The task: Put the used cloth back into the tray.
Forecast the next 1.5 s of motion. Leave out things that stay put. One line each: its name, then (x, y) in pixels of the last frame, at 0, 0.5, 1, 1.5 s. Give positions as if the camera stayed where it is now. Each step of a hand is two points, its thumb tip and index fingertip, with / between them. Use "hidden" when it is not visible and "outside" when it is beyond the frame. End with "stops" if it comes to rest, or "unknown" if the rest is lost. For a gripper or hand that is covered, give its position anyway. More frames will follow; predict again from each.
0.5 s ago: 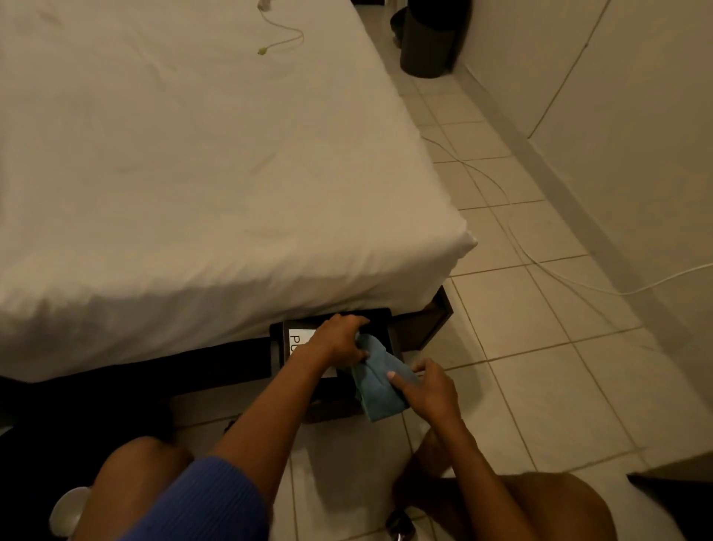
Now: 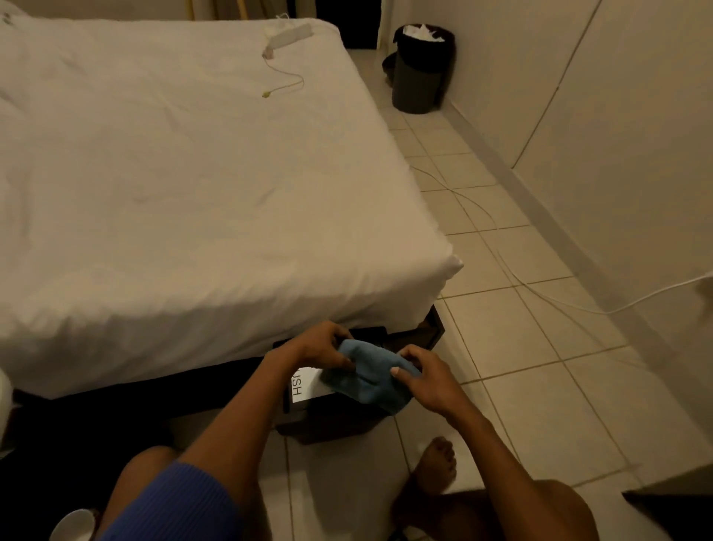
blue cleaning cloth: (369, 375) (333, 288) outside outside
left hand: (352, 366)/(355, 351) (299, 263)/(287, 262) outside outside
right hand: (392, 368)/(393, 365) (365, 261)/(364, 262) outside outside

